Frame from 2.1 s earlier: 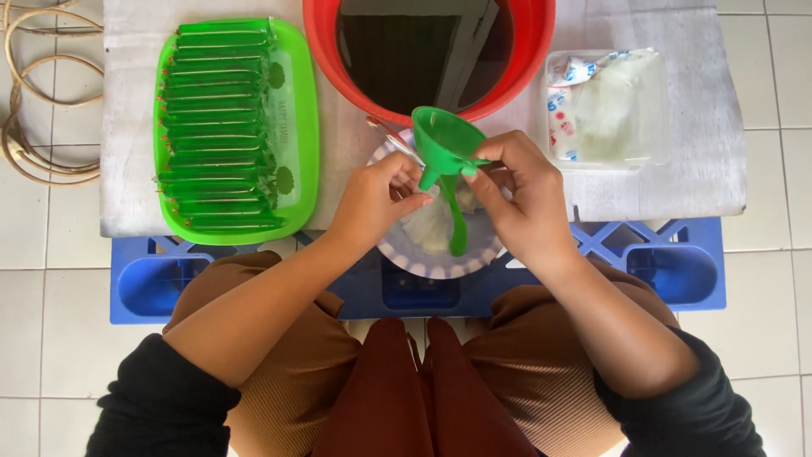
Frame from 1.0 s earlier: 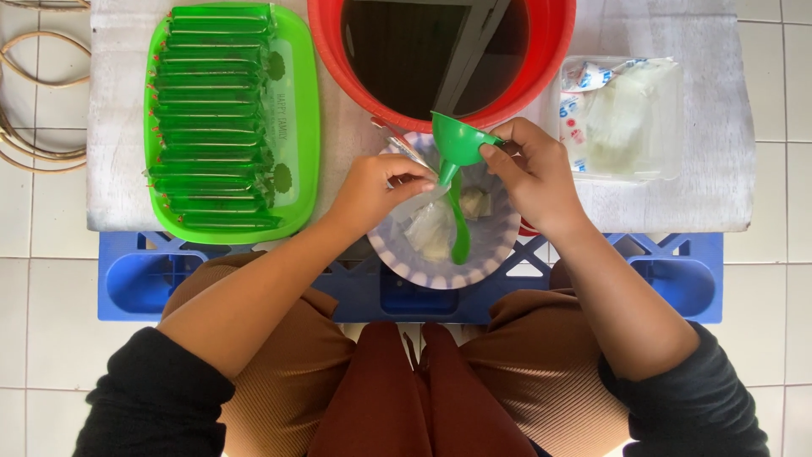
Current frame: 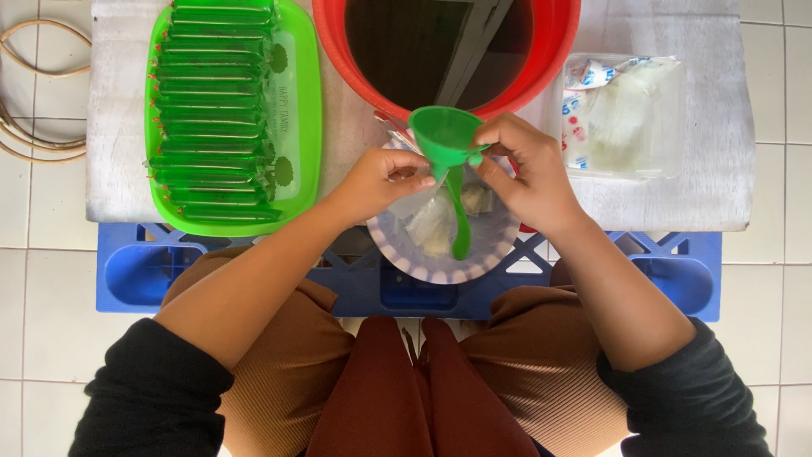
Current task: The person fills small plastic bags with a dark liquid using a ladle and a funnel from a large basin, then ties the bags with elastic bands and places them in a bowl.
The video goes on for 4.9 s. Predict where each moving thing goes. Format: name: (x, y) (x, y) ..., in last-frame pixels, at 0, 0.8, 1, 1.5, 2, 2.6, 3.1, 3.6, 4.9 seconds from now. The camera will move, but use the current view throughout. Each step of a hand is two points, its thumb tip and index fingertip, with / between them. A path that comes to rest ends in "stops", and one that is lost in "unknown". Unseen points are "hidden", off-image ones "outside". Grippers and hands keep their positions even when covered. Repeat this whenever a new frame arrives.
green plastic funnel: (447, 137) (402, 109) (403, 107) (397, 101) (395, 104) (412, 121) (401, 102) stops
green plastic ladle: (459, 211) (460, 192) (456, 181) (509, 71) (488, 83) (464, 82) (500, 83) (476, 71) (481, 90)
narrow clear plastic bag: (425, 199) (399, 176) (398, 175) (394, 170) (393, 173) (398, 179) (395, 168) stops
left hand: (433, 182)/(438, 169) (413, 147)/(406, 137) (411, 147)/(405, 137) (405, 136)/(400, 127) (405, 141)/(398, 131) (412, 149)/(412, 139) (403, 141)/(403, 121) (407, 131)/(402, 127) (407, 135)/(402, 129)
right hand: (470, 154)/(473, 151) (445, 233)/(472, 204) (438, 224)/(469, 194) (547, 96)/(533, 80) (531, 94)/(525, 91) (539, 84)/(520, 81) (551, 93)/(536, 83) (517, 88)/(514, 82) (520, 97)/(518, 95)

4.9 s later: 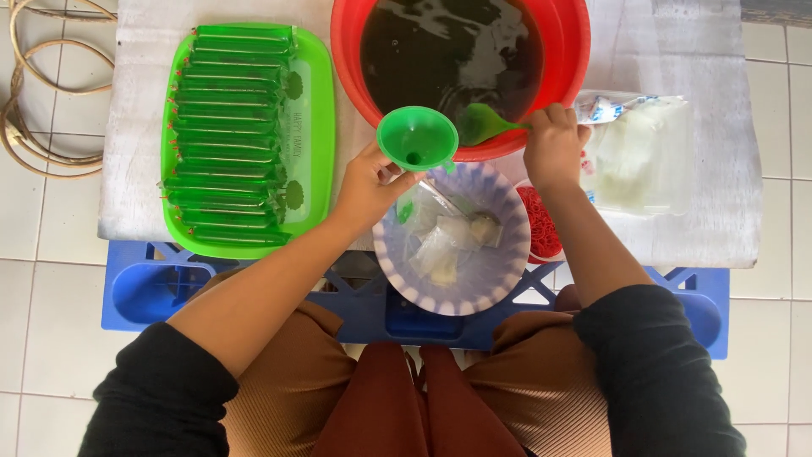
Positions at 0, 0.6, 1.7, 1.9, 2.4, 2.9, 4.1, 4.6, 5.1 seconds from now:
green plastic funnel: (417, 140) (425, 144) (419, 142) (420, 143) (426, 154) (425, 151) (425, 153) (427, 154) (421, 150)
green plastic ladle: (495, 123) (502, 79) (485, 128) (477, 117) (493, 111) (521, 86) (495, 90) (500, 92) (490, 125)
left hand: (424, 170)/(419, 164) (429, 180)/(424, 173) (426, 175)/(421, 166) (425, 177)/(420, 168) (430, 186)/(428, 176) (429, 186)/(425, 177) (428, 188)/(426, 179) (429, 189)/(429, 177) (427, 182)/(422, 169)
right hand: (532, 130)/(530, 129) (562, 106)/(551, 94) (524, 136)/(521, 132) (518, 131)/(515, 126) (566, 125)/(555, 117) (586, 112)/(569, 98) (559, 109)/(554, 101) (567, 109)/(560, 104) (530, 135)/(530, 131)

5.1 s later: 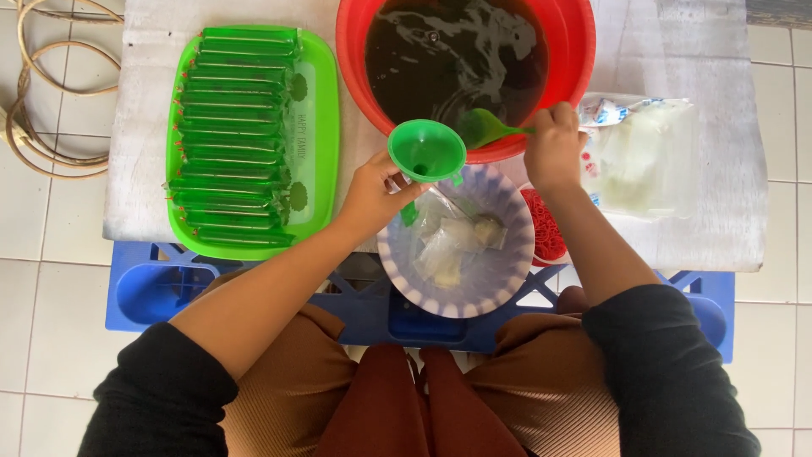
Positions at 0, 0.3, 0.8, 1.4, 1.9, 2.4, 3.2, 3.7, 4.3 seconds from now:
green plastic ladle: (494, 127) (480, 114) (510, 95) (511, 85) (489, 128) (496, 87) (511, 107) (480, 115) (494, 125)
right hand: (534, 137)/(534, 132) (521, 132)/(523, 126) (568, 113)/(569, 107) (575, 104)/(572, 107) (528, 137)/(527, 133) (548, 107)/(548, 99) (560, 120)/(552, 113) (521, 127)/(523, 123) (564, 129)/(559, 124)

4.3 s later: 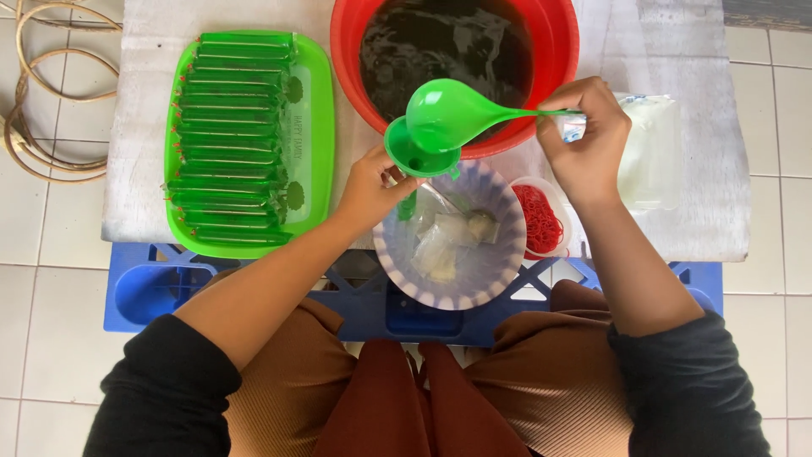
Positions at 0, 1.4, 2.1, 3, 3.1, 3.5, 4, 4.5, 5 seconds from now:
green plastic ladle: (482, 114) (490, 84) (501, 91) (481, 88) (484, 83) (472, 122) (497, 117) (476, 94) (480, 128)
right hand: (549, 117)/(544, 111) (548, 103)/(548, 97) (558, 107)/(552, 100) (526, 112)/(527, 104) (538, 107)/(541, 99) (542, 114)/(542, 123) (535, 124)/(536, 122) (516, 118)/(519, 111) (549, 119)/(544, 128)

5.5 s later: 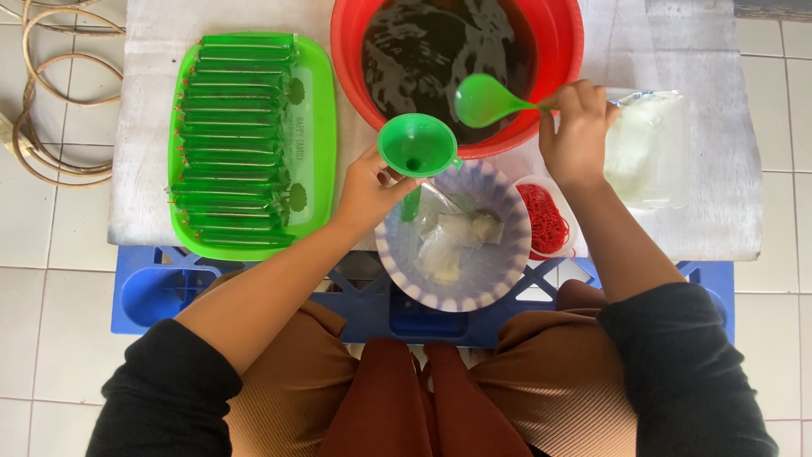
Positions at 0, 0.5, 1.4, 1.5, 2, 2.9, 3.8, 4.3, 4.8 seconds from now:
green plastic funnel: (417, 146) (415, 144) (415, 158) (410, 159) (416, 169) (454, 265) stops
green plastic ladle: (502, 102) (486, 104) (502, 164) (492, 194) (481, 238) stops
narrow clear plastic bag: (411, 203) (410, 201) (412, 213) (410, 213) (413, 220) (422, 208) (453, 164) (456, 163) (457, 171)
left hand: (423, 179)/(418, 157) (423, 170)/(415, 163) (422, 188)/(413, 174) (417, 186)/(411, 178) (420, 199)/(414, 188) (430, 198)/(433, 176) (437, 128)/(455, 120) (430, 101)/(458, 115) (459, 147)/(455, 133)
right hand: (550, 114)/(546, 107) (529, 115)/(532, 110) (554, 159)/(548, 150) (538, 181)/(532, 174) (474, 218)/(479, 161) (446, 214)/(445, 178) (471, 125)/(471, 120) (472, 114)/(473, 111) (471, 133)/(471, 129)

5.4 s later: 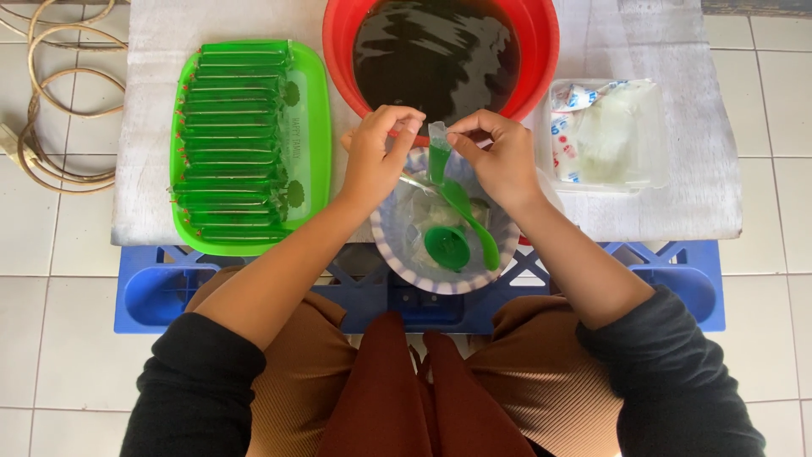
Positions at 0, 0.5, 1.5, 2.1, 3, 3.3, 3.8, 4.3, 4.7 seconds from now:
narrow clear plastic bag: (438, 157) (443, 132) (444, 143) (416, 165) (425, 171) (412, 178) (414, 197) (413, 161) (433, 163)
left hand: (419, 122)/(425, 118) (423, 103)/(443, 107) (440, 111)/(440, 95) (426, 136)/(435, 111) (423, 161)/(422, 140) (429, 168)/(433, 152) (425, 172)/(427, 174) (394, 99)/(388, 101) (421, 88)/(419, 87)
right hand: (450, 134)/(448, 133) (457, 100)/(456, 94) (451, 100)/(451, 95) (435, 132)/(445, 125) (424, 156)/(443, 146) (422, 164)/(447, 150) (412, 228)/(384, 196) (390, 190)/(414, 193) (411, 169)/(426, 170)

